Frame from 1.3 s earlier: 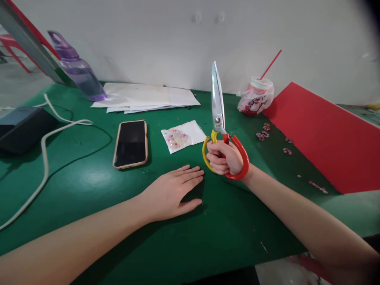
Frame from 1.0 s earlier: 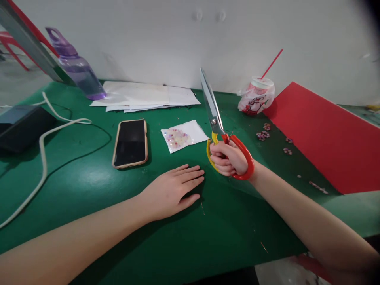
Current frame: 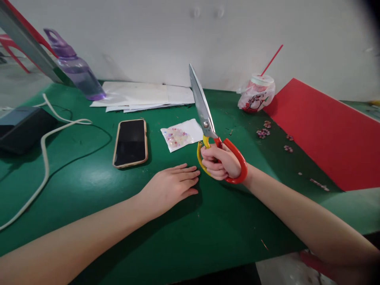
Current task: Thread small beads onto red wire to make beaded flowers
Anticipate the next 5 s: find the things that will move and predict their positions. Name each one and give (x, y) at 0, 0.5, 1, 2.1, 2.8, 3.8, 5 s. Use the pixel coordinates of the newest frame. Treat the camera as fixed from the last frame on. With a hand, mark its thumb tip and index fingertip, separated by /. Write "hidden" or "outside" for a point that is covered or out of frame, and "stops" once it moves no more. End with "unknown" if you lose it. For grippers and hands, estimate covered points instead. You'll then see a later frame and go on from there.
scissors with red and yellow handles: (210, 132) (197, 130) (190, 131) (191, 128) (208, 122) (220, 122) (224, 121)
left hand: (199, 192)/(201, 181) (198, 192)/(200, 181) (197, 191)/(199, 179) (197, 194)/(196, 181) (201, 201)/(197, 180) (202, 201)/(203, 181) (213, 202)/(219, 205)
right hand: (200, 153)/(216, 161) (191, 151)/(207, 157) (187, 153)/(201, 156) (190, 149)/(200, 152) (199, 141)/(215, 150) (205, 139)/(219, 148) (213, 139)/(225, 145)

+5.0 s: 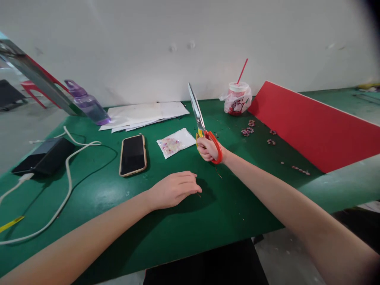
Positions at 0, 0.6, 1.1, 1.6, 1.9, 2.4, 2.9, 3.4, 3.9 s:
scissors with red and yellow handles: (202, 127) (201, 128) (199, 130) (196, 133) (183, 146) (186, 148) (193, 144) (190, 147) (208, 135)
left hand: (196, 191)/(202, 193) (204, 189)/(206, 197) (193, 209)/(195, 218) (192, 209)/(191, 216) (191, 208)/(189, 217) (181, 187)/(182, 199) (164, 195)/(163, 209) (149, 209)/(147, 227) (185, 204)/(184, 216)
right hand: (197, 143)/(206, 146) (197, 143)/(205, 146) (195, 144)/(204, 148) (187, 152)/(199, 155) (178, 168)/(191, 170) (178, 166)/(192, 173) (186, 162)/(199, 170) (184, 164)/(197, 171) (195, 159)/(207, 162)

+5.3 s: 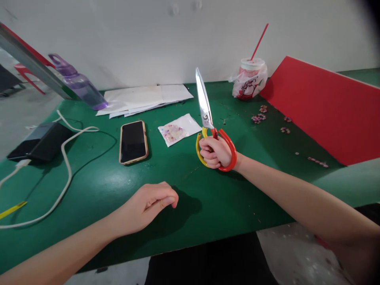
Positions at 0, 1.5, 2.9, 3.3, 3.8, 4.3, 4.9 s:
scissors with red and yellow handles: (208, 123) (189, 133) (206, 123) (211, 121) (197, 133) (196, 127) (196, 129)
left hand: (174, 197)/(173, 210) (165, 200)/(165, 215) (160, 170)/(162, 173) (167, 173)/(173, 175) (192, 176)/(188, 177) (197, 177)/(190, 179) (187, 178)/(178, 187)
right hand: (199, 147)/(210, 149) (184, 157)/(195, 159) (201, 144)/(215, 149) (201, 140)/(212, 148) (188, 148)/(199, 160) (190, 141)/(201, 151) (189, 142)/(201, 152)

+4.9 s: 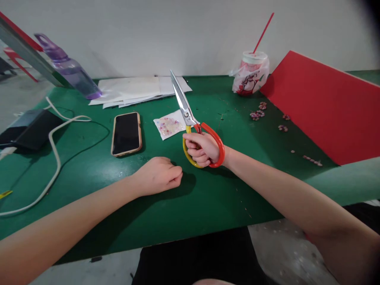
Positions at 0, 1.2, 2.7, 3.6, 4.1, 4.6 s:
scissors with red and yellow handles: (191, 121) (200, 114) (234, 112) (241, 107) stops
thin red wire: hidden hidden (172, 147) (197, 128) (192, 136) (216, 120)
left hand: (181, 172)/(170, 180) (174, 204)/(164, 227) (169, 172)/(179, 163) (185, 166)/(190, 180) (192, 147)/(197, 152) (204, 149)/(203, 161)
right hand: (183, 135)/(195, 146) (193, 127)/(203, 138) (235, 116)/(241, 109) (200, 127)/(197, 138) (192, 134)/(190, 146) (216, 117)/(213, 118)

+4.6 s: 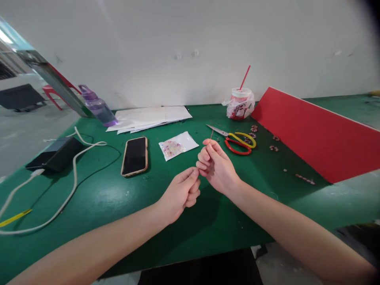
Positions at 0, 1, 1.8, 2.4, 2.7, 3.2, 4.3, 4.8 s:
thin red wire: (208, 146) (212, 161) (180, 149) (184, 153) (184, 154) (182, 154) (193, 154) (196, 159)
thin red wire: (215, 179) (215, 179) (215, 179) (215, 179) (215, 179) (212, 180) (191, 154) (193, 158)
left hand: (200, 170)/(200, 180) (206, 187)/(212, 196) (184, 163)/(188, 167) (186, 167)/(193, 170) (188, 165)/(192, 170) (187, 166)/(191, 170) (192, 171)/(200, 172) (196, 176)/(199, 185)
right hand: (208, 144)/(206, 145) (214, 142)/(212, 144) (220, 139)/(221, 133) (209, 163)/(216, 169) (210, 167)/(213, 170) (213, 178)/(225, 180) (191, 162)/(193, 165) (204, 153)/(192, 144)

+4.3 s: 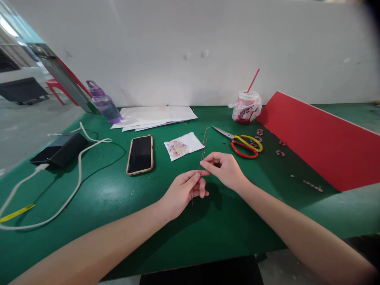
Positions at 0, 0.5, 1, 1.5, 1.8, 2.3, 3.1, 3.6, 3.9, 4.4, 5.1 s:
thin red wire: (202, 156) (207, 161) (204, 171) (191, 179) (193, 183) (185, 193) (197, 178) (197, 188) (198, 193) (199, 196) (204, 192)
thin red wire: (203, 156) (207, 161) (203, 172) (189, 183) (192, 186) (193, 193) (205, 181) (205, 186) (209, 192) (207, 193) (209, 190)
left hand: (202, 173)/(209, 174) (206, 178)/(209, 187) (184, 156)/(204, 168) (204, 165)/(206, 173) (206, 167)/(208, 171) (205, 171)/(201, 176) (200, 158)/(200, 160) stops
right hand: (201, 163)/(202, 167) (214, 156)/(203, 146) (216, 160)/(206, 154) (210, 164)/(201, 158) (211, 164)/(201, 156) (208, 167)/(198, 158) (202, 163)/(198, 166) (203, 165)/(196, 171) (201, 163)/(192, 174) (199, 167)/(190, 176) (199, 168)/(194, 180)

